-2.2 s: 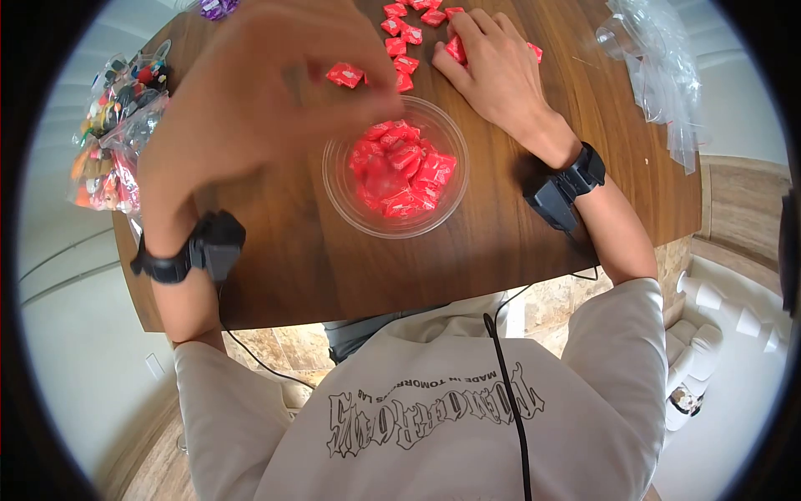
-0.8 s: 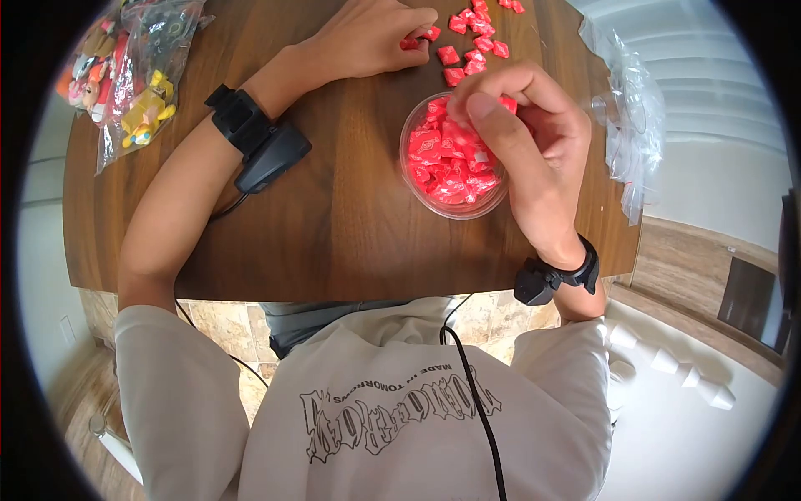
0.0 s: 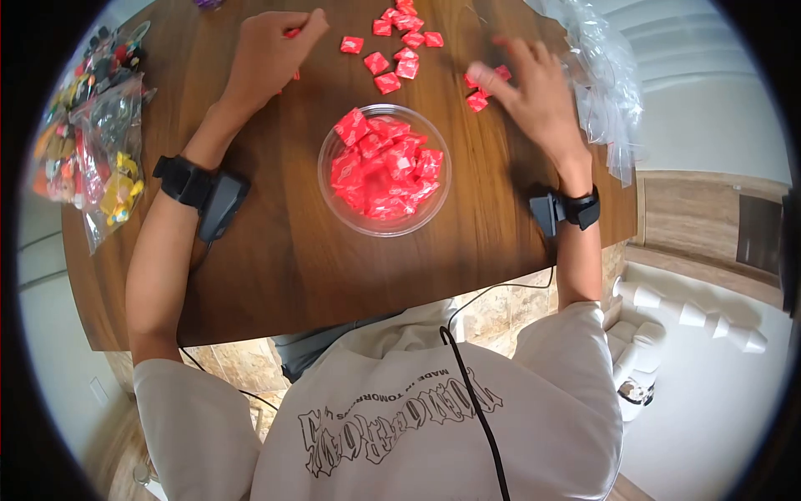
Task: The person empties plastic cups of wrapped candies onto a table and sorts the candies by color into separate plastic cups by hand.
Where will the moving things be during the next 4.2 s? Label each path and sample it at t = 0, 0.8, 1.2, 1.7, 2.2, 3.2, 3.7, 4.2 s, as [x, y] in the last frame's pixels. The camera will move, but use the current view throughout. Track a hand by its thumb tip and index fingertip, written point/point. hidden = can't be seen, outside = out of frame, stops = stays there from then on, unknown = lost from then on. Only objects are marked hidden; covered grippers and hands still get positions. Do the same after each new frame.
left hand: [325, 21]/[299, 42] [461, 151]/[403, 172] [457, 144]/[405, 177] outside/[327, 10] [331, 34]/[315, 36] [329, 30]/[293, 55] [296, 106]/[301, 83] [335, 220]/[354, 182]
right hand: [475, 72]/[495, 48] [447, 57]/[459, 51] [445, 58]/[453, 56] [438, 66]/[447, 66] [336, 176]/[358, 162] [371, 189]/[338, 150] [356, 191]/[344, 138] [399, 82]/[405, 47]

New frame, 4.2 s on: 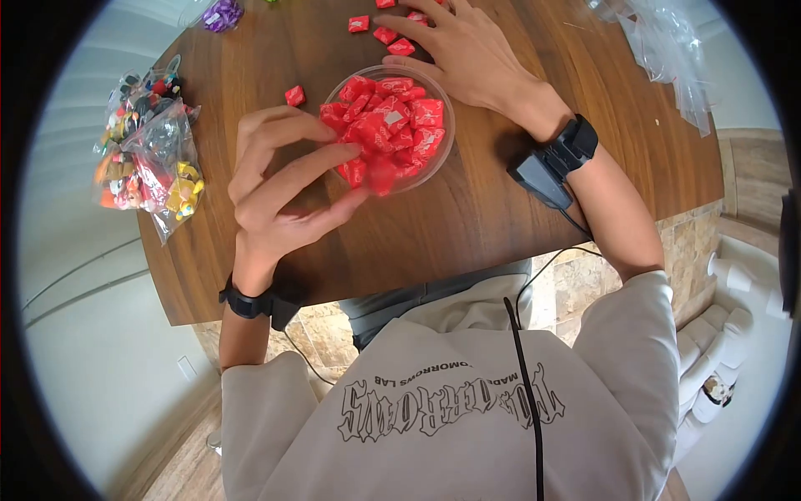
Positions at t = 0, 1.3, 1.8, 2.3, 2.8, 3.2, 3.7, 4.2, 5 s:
clear plastic cup: [389, 128] [389, 128] [389, 128] [389, 128] [428, 23] outside outside stops
clear plastic cup: hidden hidden hidden outside outside outside outside outside [358, 23]
bunch of red wrapped candies: hidden outside outside outside outside outside outside [430, 28] [347, 152]
left hand: [352, 187]/[350, 147] [342, 139]/[350, 108] [362, 177]/[359, 94] [221, 120]/[242, 98] [276, 98]/[268, 85] [383, 83]/[346, 20] outside [436, 31]/[442, 7] [305, 129]/[304, 102]
right hand: [398, 45]/[394, 11] [359, 95]/[365, 88] [399, 45]/[351, 64] [331, 212]/[293, 153] [407, 12]/outside outside unknown

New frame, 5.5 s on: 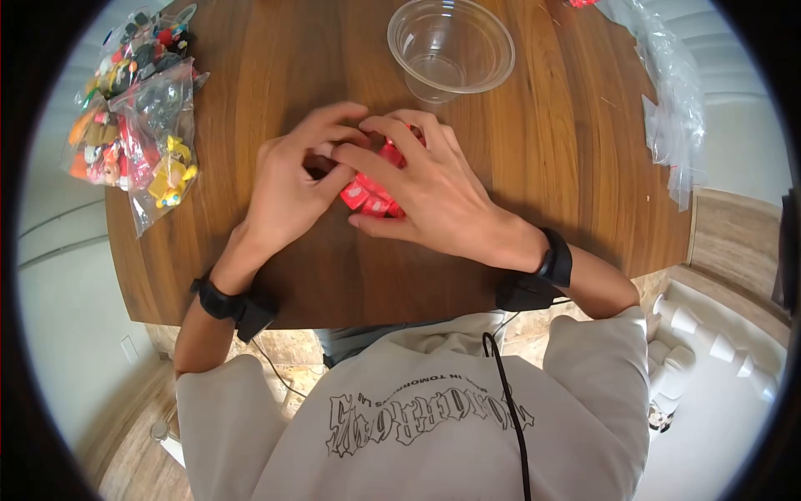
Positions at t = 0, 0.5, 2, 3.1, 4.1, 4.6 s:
clear plastic cup: [448, 50] [448, 50] [448, 50] [428, 39] [633, 41] [629, 38]
bunch of red wrapped candies: [373, 185] [381, 185] [588, 46] [456, 5] [620, 44] [615, 39]
left hand: [344, 164]/[361, 127] [332, 152]/[324, 138] [469, 206]/[471, 197] [365, 5]/[417, 7] [481, 52]/[482, 50] [479, 42]/[447, 66]
right hand: [364, 214]/[347, 156] [387, 197]/[380, 174] outside/[569, 1] [417, 4]/outside [604, 47]/[630, 56] [627, 69]/[628, 92]

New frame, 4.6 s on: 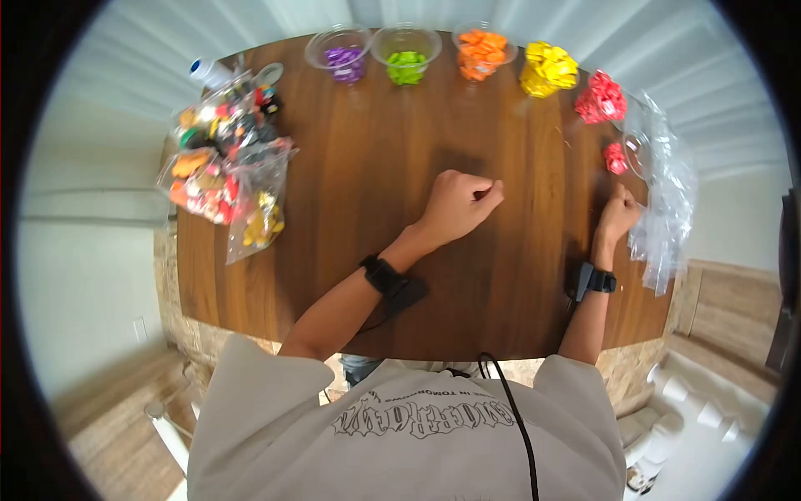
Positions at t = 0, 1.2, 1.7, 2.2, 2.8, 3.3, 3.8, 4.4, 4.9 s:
left hand: [499, 182]/[475, 196] [425, 141]/[430, 163] [460, 122]/[467, 138] [447, 131]/[454, 152] stops
right hand: [620, 183]/[616, 203] [441, 138]/[441, 142] [471, 113]/[469, 127] [449, 119]/[461, 146] [449, 117]/[465, 143] stops

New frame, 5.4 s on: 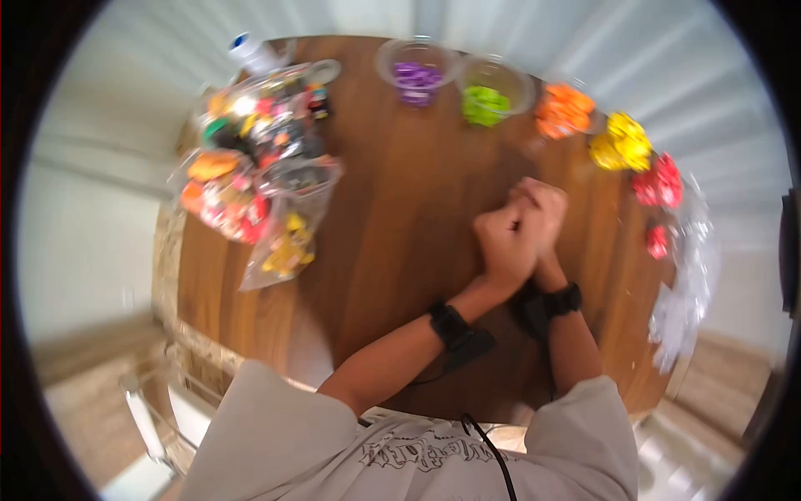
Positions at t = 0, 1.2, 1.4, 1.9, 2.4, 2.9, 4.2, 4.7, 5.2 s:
clear plastic cup: [667, 242] [678, 244] [671, 243] [627, 271] [589, 289] [604, 293] [680, 285] [672, 261] [675, 252]
clear plastic cup: [566, 110] [563, 113] [556, 168] [525, 260] [525, 268] [522, 271] [493, 214] [539, 165] [560, 134]
bunch of red wrapped candies: [657, 242] [656, 241] [653, 236] [618, 260] [594, 254] [554, 268] stops
bunch of orange wrapped candies: [564, 110] [560, 111] [552, 164] [518, 244] [530, 276] [516, 285] stops
left hand: [524, 201]/[521, 224] [575, 143]/[541, 97] [563, 201]/[554, 151] [507, 272]/[529, 243] [494, 267]/[549, 267] [494, 266]/[546, 275] [508, 246]/[480, 185] [542, 202]/[517, 148] [530, 169]/[523, 128]
right hand: [524, 185]/[520, 191] [655, 246]/[681, 258] [653, 244]/[678, 254] [613, 279]/[653, 271] [587, 295]/[598, 286] [603, 303]/[603, 300] [666, 279]/[689, 289] [652, 263]/[668, 270] [654, 260]/[665, 271]

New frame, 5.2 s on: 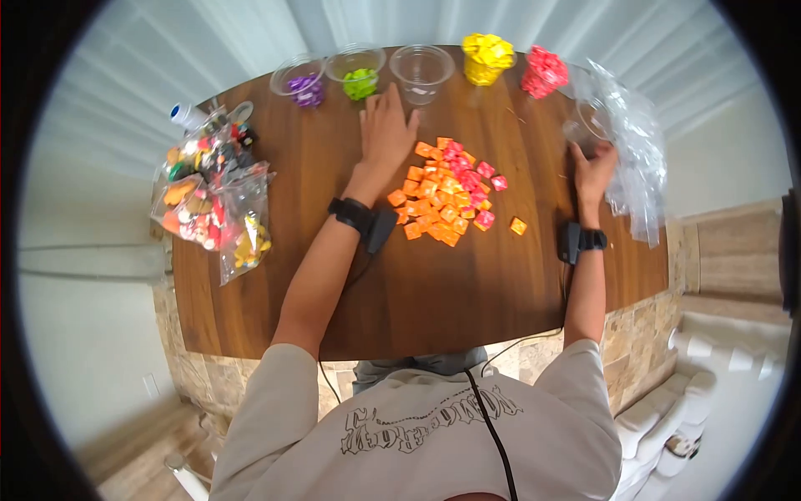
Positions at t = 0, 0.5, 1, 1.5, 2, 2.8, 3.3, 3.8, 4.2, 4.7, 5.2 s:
clear plastic cup: [544, 73] [544, 73] [541, 77] [550, 141] [534, 150] [459, 155] [522, 159] [548, 112] [548, 99] stops
clear plastic cup: [357, 71] [356, 72] [359, 145] [451, 163] [360, 163] [365, 157] [350, 158] [350, 106] [359, 81] stops
clear cup of purple candies: [302, 83] [302, 83] [302, 83] [302, 83] [302, 83] [302, 83] [302, 83] [302, 83] [302, 83] [298, 84] [302, 126]
bunch of green wrapped candies: [360, 83] [359, 83] [361, 155] [443, 168] [477, 206] stops
left hand: [412, 111]/[392, 84] [385, 83]/[346, 75] [386, 163]/[352, 135] [431, 186]/[475, 151] [356, 190]/[354, 142] [381, 183]/[342, 144] [373, 180]/[332, 147] [374, 128]/[340, 102] [380, 111]/[348, 84] [323, 92]/[278, 77] [328, 139]/[292, 113]
right hand: [575, 140]/[594, 146] [524, 120]/[561, 103] [519, 85]/[551, 80] [529, 157]/[561, 125] [519, 170]/[549, 131] [474, 175]/[454, 135] [539, 174]/[516, 137] [524, 128]/[556, 112] [531, 122]/[556, 110] [532, 129]/[533, 119] [475, 106]/[502, 86]

